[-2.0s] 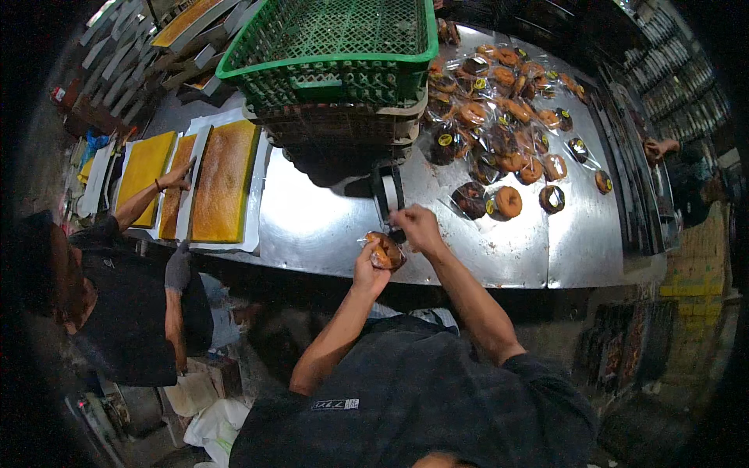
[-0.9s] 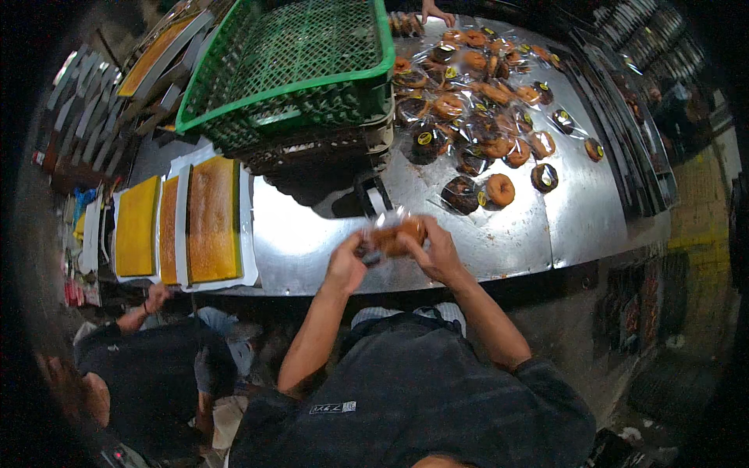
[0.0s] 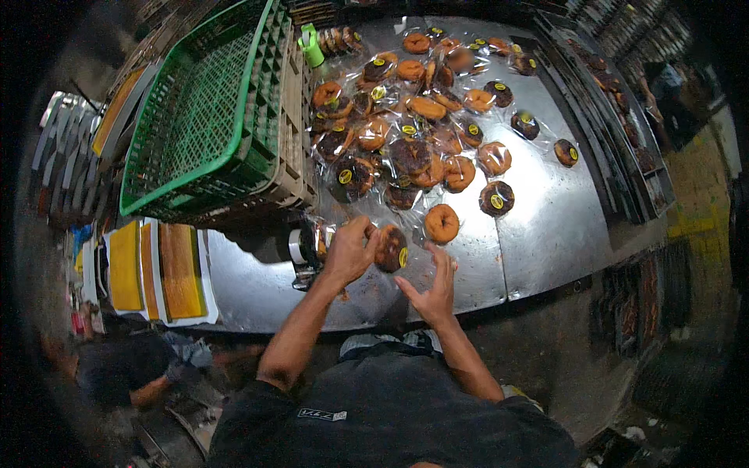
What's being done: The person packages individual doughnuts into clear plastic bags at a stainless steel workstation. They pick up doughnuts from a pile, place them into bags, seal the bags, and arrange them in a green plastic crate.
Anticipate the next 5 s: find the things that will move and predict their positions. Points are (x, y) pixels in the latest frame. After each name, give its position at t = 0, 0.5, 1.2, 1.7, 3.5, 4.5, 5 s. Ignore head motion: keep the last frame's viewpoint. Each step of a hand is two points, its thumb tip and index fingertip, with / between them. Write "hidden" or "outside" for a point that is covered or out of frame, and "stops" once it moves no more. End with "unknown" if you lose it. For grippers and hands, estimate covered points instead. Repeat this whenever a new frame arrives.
bagged chocolate doughnut: (390, 248) (381, 273) (320, 322) (311, 324) (341, 240) hidden hidden
bagged chocolate doughnut: hidden hidden hidden hidden hidden (349, 277) (306, 296)
left hand: (382, 233)/(375, 233) (360, 252)/(371, 246) (320, 314)/(318, 304) (300, 302)/(302, 302) (315, 223)/(311, 212) (315, 243)/(310, 232) (269, 264)/(291, 263)
right hand: (402, 271)/(426, 248) (396, 245)/(395, 250) (321, 297)/(318, 290) (314, 300)/(327, 306) (336, 249)/(354, 222) (347, 269)/(352, 250) (328, 265)/(334, 253)

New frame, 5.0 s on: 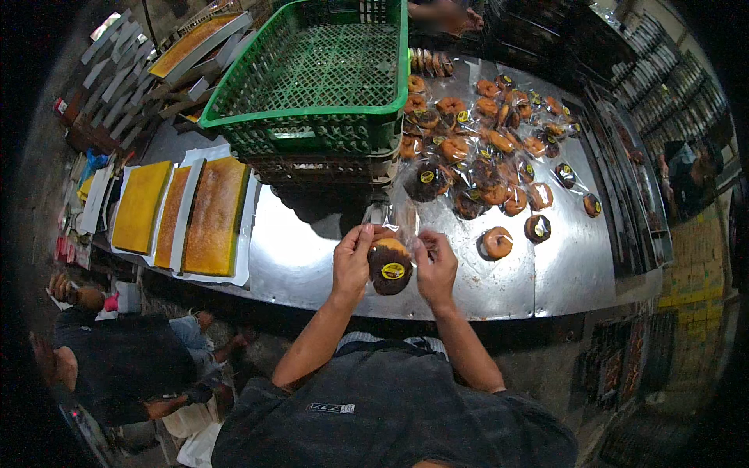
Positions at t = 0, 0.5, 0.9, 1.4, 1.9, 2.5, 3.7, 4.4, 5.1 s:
bagged chocolate doughnut: (390, 266) (401, 273) (418, 273) (400, 293) (364, 294) (356, 275) hidden (422, 224) (422, 224)
bagged chocolate doughnut: (426, 179) (426, 179) (426, 179) (426, 179) (426, 179) (426, 179) (457, 200) (394, 275) (403, 277)
left hand: (367, 225)/(384, 231) (412, 267)/(408, 253) (419, 255)/(415, 253) (395, 261)/(390, 259) (352, 281)/(361, 280) (370, 286)/(365, 262) (454, 187)/(455, 186) (385, 252)/(395, 246) (409, 265)/(404, 252)
right hand: (420, 241)/(424, 233) (421, 243)/(407, 235) (430, 243)/(431, 239) (401, 280)/(397, 267) (375, 244)/(378, 255) (370, 286)/(381, 293) (453, 235)/(490, 215) (413, 252)/(412, 254) (415, 251)/(405, 240)

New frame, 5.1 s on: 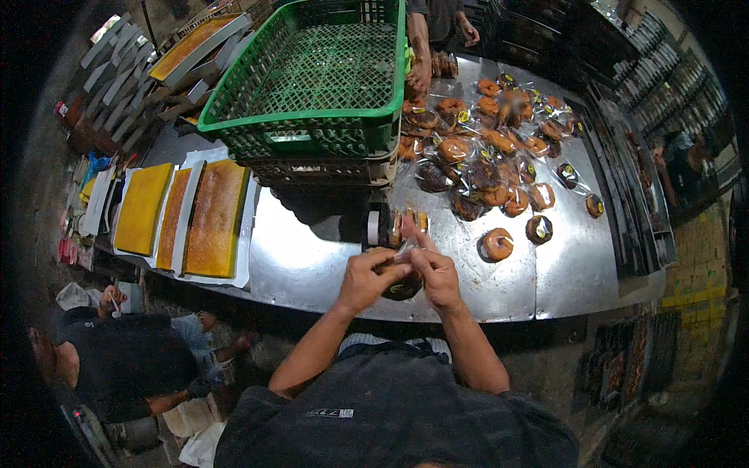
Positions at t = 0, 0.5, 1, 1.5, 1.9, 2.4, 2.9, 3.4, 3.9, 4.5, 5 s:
bagged chocolate doughnut: (401, 281) (419, 288) (378, 294) (359, 282) (363, 274) (444, 230) (441, 230) stops
bagged chocolate doughnut: (482, 175) (482, 175) (482, 175) (482, 175) (482, 175) (482, 175) (480, 176) (484, 226) (412, 277) (418, 266) (430, 270)
left hand: (407, 269)/(402, 255) (412, 259)/(414, 260) (374, 284)/(367, 270) (354, 272)/(359, 266) (376, 286)/(371, 259) (389, 229)/(396, 224) (492, 191)/(495, 173) (481, 207)/(475, 195) (396, 241)/(413, 244) (427, 256)/(416, 233) (424, 252)/(424, 247)
right hand: (413, 255)/(403, 244) (430, 260)/(429, 256) (381, 292)/(380, 283) (373, 274)/(377, 278) (370, 284)/(382, 290) (432, 243)/(452, 225) (444, 273)/(452, 258) (470, 231)/(496, 214) (436, 244)/(431, 251) (436, 245)/(419, 246) (438, 254)/(439, 246)

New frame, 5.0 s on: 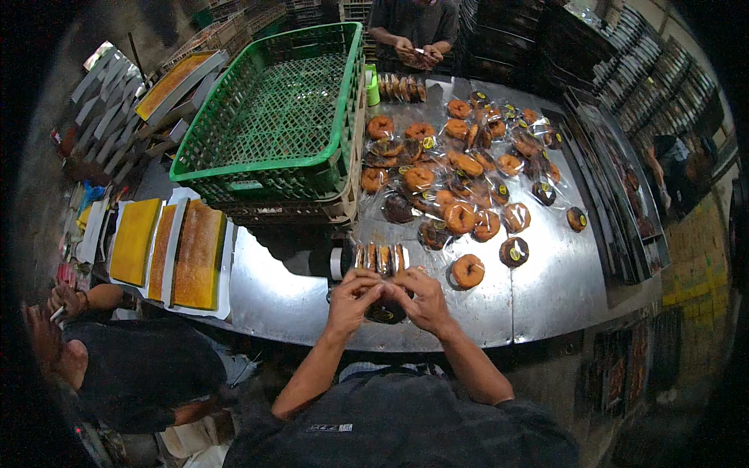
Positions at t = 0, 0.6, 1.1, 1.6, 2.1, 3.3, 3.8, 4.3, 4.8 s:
bagged chocolate doughnut: (385, 304) (349, 328) (329, 317) (341, 314) (418, 257) (409, 261) stops
bagged chocolate doughnut: hidden hidden hidden hidden hidden (370, 314) (369, 314) (384, 327) (345, 324)
left hand: (379, 286)/(380, 281) (338, 317)/(334, 302) (319, 306)/(328, 301) (348, 332)/(353, 305) (380, 255)/(376, 246) (350, 275)/(369, 279) (380, 302)/(377, 297) (375, 296)/(377, 301) (332, 316)/(339, 303)
right hand: (390, 289)/(393, 281) (344, 331)/(348, 313) (336, 303)/(344, 303) (339, 321)/(355, 321) (416, 267)/(439, 250) (393, 278)/(402, 263) (384, 288)/(381, 272) (388, 297)/(391, 295) (345, 317)/(348, 306)

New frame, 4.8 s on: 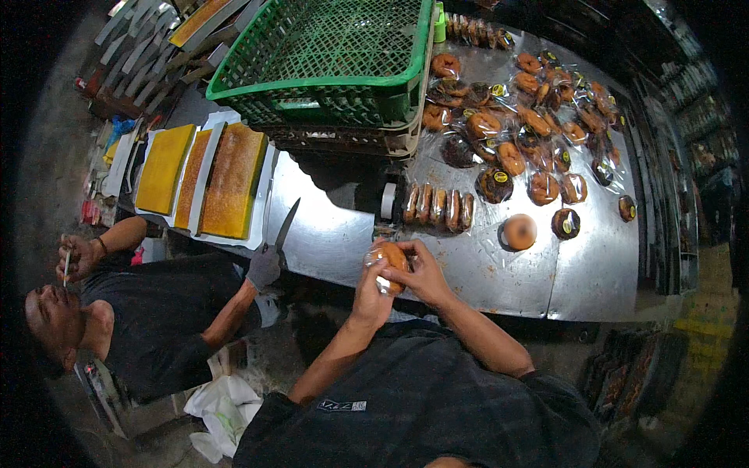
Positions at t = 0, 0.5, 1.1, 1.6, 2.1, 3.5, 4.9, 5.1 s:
bagged chocolate doughnut: (389, 268) (363, 259) (411, 274) hidden hidden (479, 210) stops
bagged chocolate doughnut: (494, 184) (494, 184) (494, 184) (499, 180) (515, 208) (449, 273) (364, 253) (356, 244)
left hand: (378, 257)/(386, 243) (357, 249)/(367, 243) (401, 240)/(425, 254) (499, 208)/(511, 198) (518, 189)/(519, 186) (466, 251)/(461, 249) (358, 246)/(366, 241) (367, 248)/(364, 227)
right hand: (391, 261)/(395, 248) (395, 253)/(403, 255) (416, 278)/(430, 247) (461, 231)/(483, 214) (491, 220)/(537, 211) (486, 237)/(480, 230) (383, 252)/(389, 253) (400, 257)/(410, 263)

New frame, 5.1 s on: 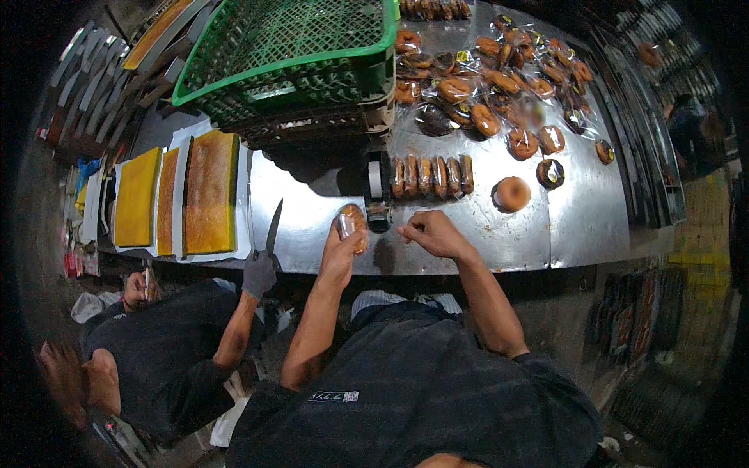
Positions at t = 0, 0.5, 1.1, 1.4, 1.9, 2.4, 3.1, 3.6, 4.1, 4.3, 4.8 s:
bagged chocolate doughnut: (351, 228) (440, 233) (481, 175) stops
bagged golden doughnut with chocolate side: (510, 194) (510, 194) (502, 194) (514, 221) (453, 237) (446, 218) (462, 217) (399, 242) (365, 240) (355, 239) (416, 236)
left hand: (363, 229)/(356, 210) (424, 202)/(434, 208) (511, 203)/(510, 184) (504, 210)/(507, 208) (451, 233)/(454, 219) (439, 182)/(450, 183) (462, 198)/(461, 199) (394, 222)/(382, 212) (353, 233)/(363, 226) (350, 233)/(357, 224) (416, 230)/(425, 225)
right hand: (399, 232)/(410, 237) (451, 236)/(457, 206) (468, 245)/(475, 227) (530, 213)/(526, 211) (468, 193)/(467, 195) (470, 198)/(480, 181) (472, 199)/(473, 196) (403, 238)/(400, 230) (375, 219)/(381, 221) (394, 233)/(403, 232) (421, 233)/(433, 220)

